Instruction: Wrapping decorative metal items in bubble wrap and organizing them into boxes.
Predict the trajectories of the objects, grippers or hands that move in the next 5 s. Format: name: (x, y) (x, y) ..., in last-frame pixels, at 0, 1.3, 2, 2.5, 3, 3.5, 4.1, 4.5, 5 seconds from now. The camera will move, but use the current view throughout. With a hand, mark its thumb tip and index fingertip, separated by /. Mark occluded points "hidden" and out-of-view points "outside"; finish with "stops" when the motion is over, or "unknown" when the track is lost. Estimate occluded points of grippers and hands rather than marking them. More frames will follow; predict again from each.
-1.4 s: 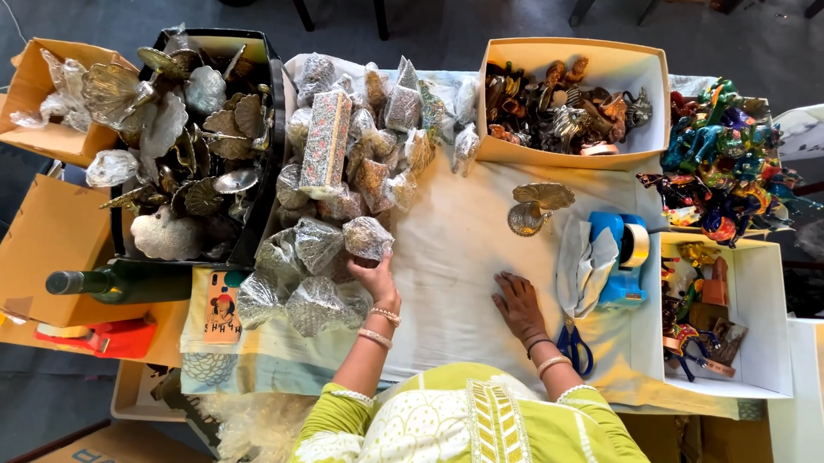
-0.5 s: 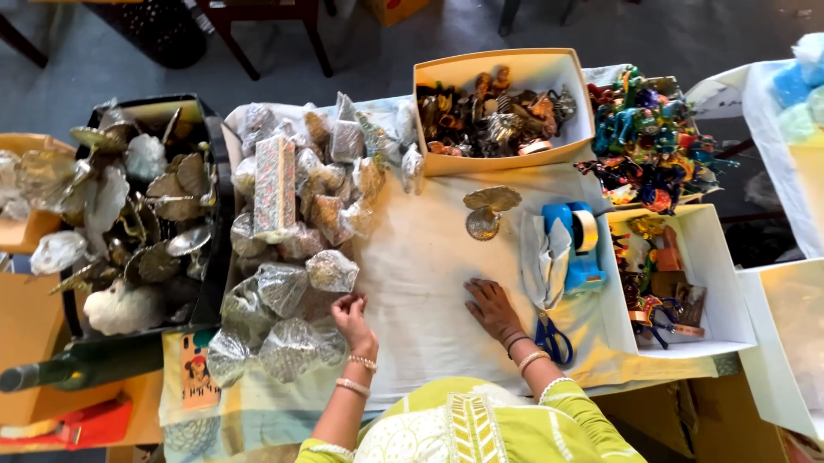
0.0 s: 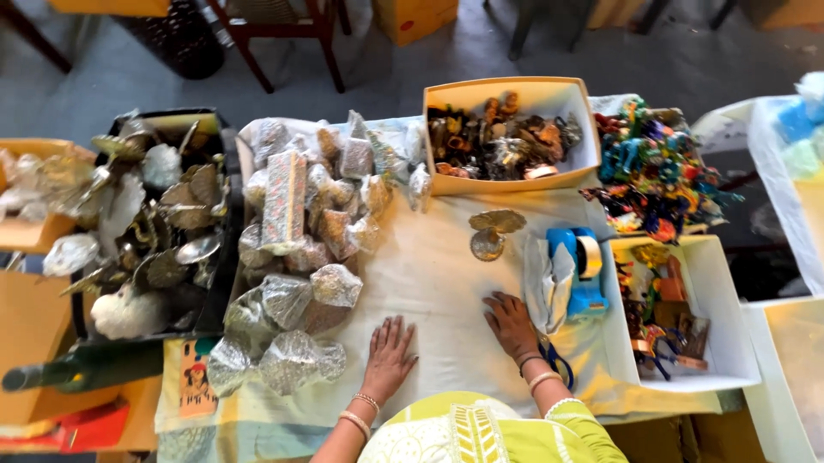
silver scalloped metal figurine: (121, 206) (121, 206) (128, 200) (121, 203) (108, 208) (100, 219) (398, 311) (405, 300) (170, 279)
left hand: (414, 356)/(413, 324) (114, 239)/(94, 222) (107, 219)/(89, 214) (114, 227)/(87, 228) (100, 239)/(62, 234) (81, 261)/(50, 251) (365, 321)/(365, 291) (365, 315)/(365, 285) (156, 313)/(139, 298)
right hand: (487, 314)/(485, 299) (487, 312)/(485, 297) (488, 312)/(485, 297) (488, 315)/(486, 299) (491, 316)/(487, 300) (489, 316)/(487, 300) (452, 324)/(465, 285) (466, 324)/(467, 294) (529, 336)/(532, 319)

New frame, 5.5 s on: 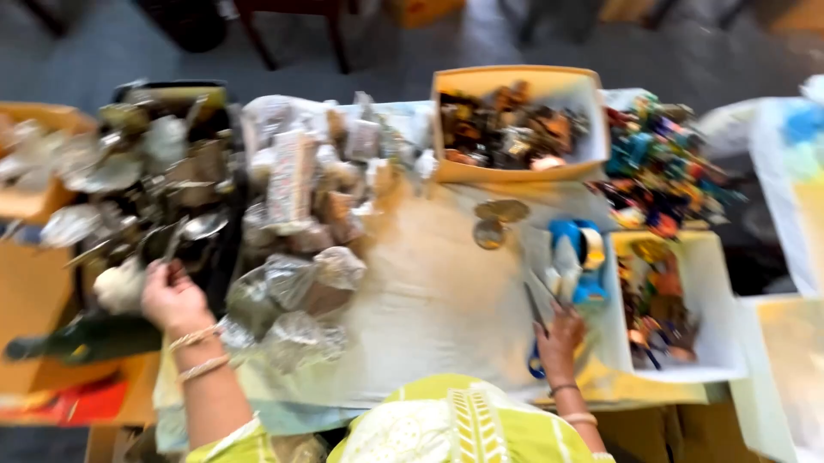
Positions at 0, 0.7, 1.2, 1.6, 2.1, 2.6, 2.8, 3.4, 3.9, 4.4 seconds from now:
silver scalloped metal figurine: (174, 242) (187, 232) stops
bronze peacock figurine: (497, 220) (497, 220) (492, 223) (452, 271) (458, 272) (442, 270) stops
white wiping cloth: (551, 270) (542, 289) (527, 285) (521, 265) (515, 247) (517, 277) stops
left hand: (159, 266)/(154, 263) (439, 240)/(433, 224) (487, 212)/(482, 211) (441, 257)/(440, 259) (455, 276)/(454, 253) (451, 320)/(450, 297) (397, 355)/(400, 340) (297, 437)/(293, 430) (329, 438)/(325, 436) (333, 429)/(333, 427)
right hand: (535, 326)/(552, 302) (570, 292)/(572, 293) (542, 296)/(541, 281) (528, 263)/(535, 262) (517, 230)/(521, 231) (453, 303)/(458, 293) (414, 346)/(404, 328) (410, 336)/(402, 331) (429, 330)/(423, 325) (434, 332)/(428, 327)

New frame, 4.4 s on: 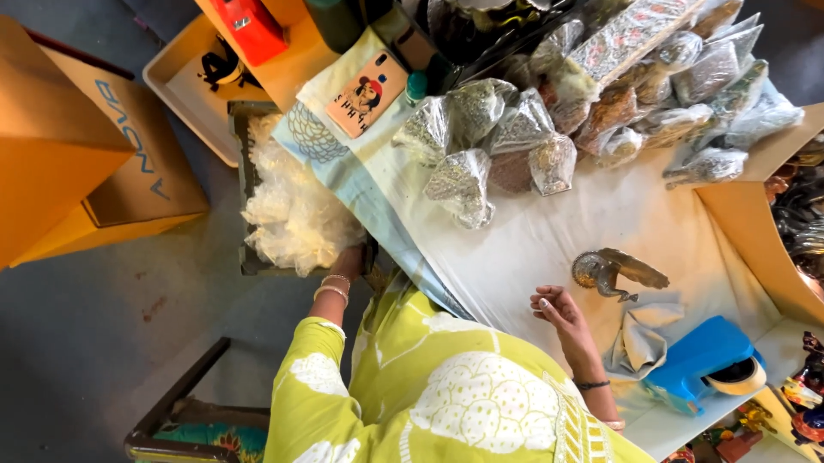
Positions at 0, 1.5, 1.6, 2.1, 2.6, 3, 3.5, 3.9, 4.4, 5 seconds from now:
bronze peacock figurine: (617, 271) (617, 271) (617, 271) (625, 286) (628, 303) (628, 303) (635, 301) (648, 267) (662, 276) (651, 274)
white wiping cloth: (644, 337) (644, 337) (644, 337) (646, 337) (669, 298) (647, 320) (659, 294) (634, 331) (632, 300) (628, 317)
left hand: (367, 254)/(368, 252) (360, 248)/(357, 248) (376, 263)/(369, 265) (589, 271)/(602, 252) (637, 265)/(627, 289) (637, 265)/(627, 297) (641, 268)/(631, 290) (629, 227)/(631, 248) (636, 239)/(645, 248) (624, 246)/(631, 260)
right hand: (543, 301)/(538, 291) (573, 316)/(573, 309) (598, 325)/(597, 321) (614, 333)/(652, 318) (656, 303)/(687, 288) (626, 322)/(649, 305) (659, 312)/(658, 308) (628, 355)/(631, 348) (615, 295)/(623, 290) (590, 316)/(593, 305)

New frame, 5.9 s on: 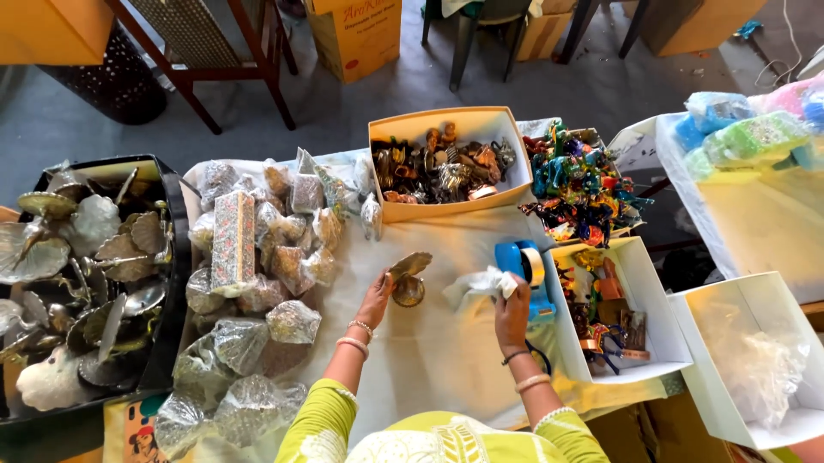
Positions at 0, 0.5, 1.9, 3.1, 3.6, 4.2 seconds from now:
bronze peacock figurine: (408, 275) (381, 260) stops
white wiping cloth: (480, 286) (483, 270) (451, 253) stops
left hand: (390, 273)/(400, 265) (395, 344)/(389, 317) (360, 442)/(384, 423) outside outside outside
right hand: (498, 291)/(502, 277) (472, 296)/(480, 282) (471, 440)/(460, 402) (461, 354)/(465, 351) (479, 352)/(479, 346) (397, 348)/(400, 343)

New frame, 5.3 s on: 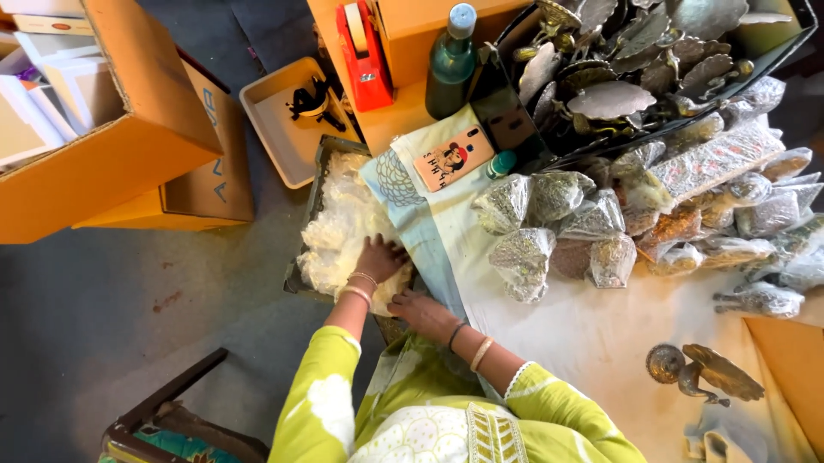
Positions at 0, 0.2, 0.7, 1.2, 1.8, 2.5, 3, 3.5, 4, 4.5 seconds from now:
clear plastic bag: (390, 291) (393, 291) (402, 290) (403, 289) (475, 333) (484, 344) (476, 341) (510, 342) (586, 414) (601, 452)
left hand: (404, 260)/(405, 251) (383, 240)/(385, 234) (370, 245)/(375, 232) (375, 265)/(371, 246) (371, 262)/(359, 240) (379, 264)/(362, 249) (382, 277)/(372, 255) (430, 323)/(432, 306) (551, 375)/(550, 353) (592, 405)/(604, 375)
right hand: (404, 318)/(392, 314) (428, 328)/(420, 324) (431, 324)/(434, 319) (427, 314)/(435, 295) (537, 344)/(534, 341) (538, 356)/(545, 352) (531, 356)/(538, 351) (564, 371)/(563, 361) outside outside

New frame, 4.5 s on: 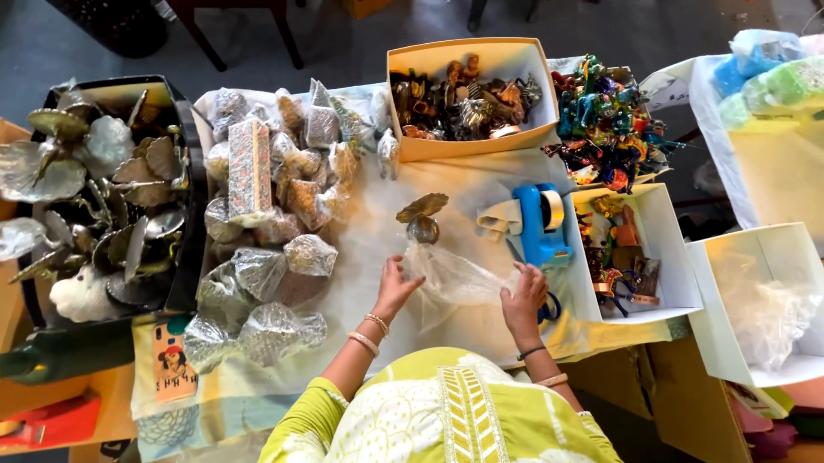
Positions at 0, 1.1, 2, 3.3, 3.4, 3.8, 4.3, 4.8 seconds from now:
clear plastic bag: (458, 279) (436, 277) (436, 276) (438, 272) (440, 272) (435, 280) (435, 271) (449, 263)
left hand: (423, 273)/(401, 255) (413, 256)/(415, 263) (401, 256)/(402, 257) (408, 262)/(401, 242) (401, 260)/(391, 240) (410, 258)/(405, 260) (389, 253)/(384, 243) (400, 272)/(408, 250)
right hand: (504, 288)/(516, 265) (445, 256)/(450, 252) (468, 236)/(469, 238) (450, 232)/(452, 229) (460, 227)/(457, 224) (446, 244)/(449, 241) (453, 231)/(458, 233) (461, 189)/(460, 179)

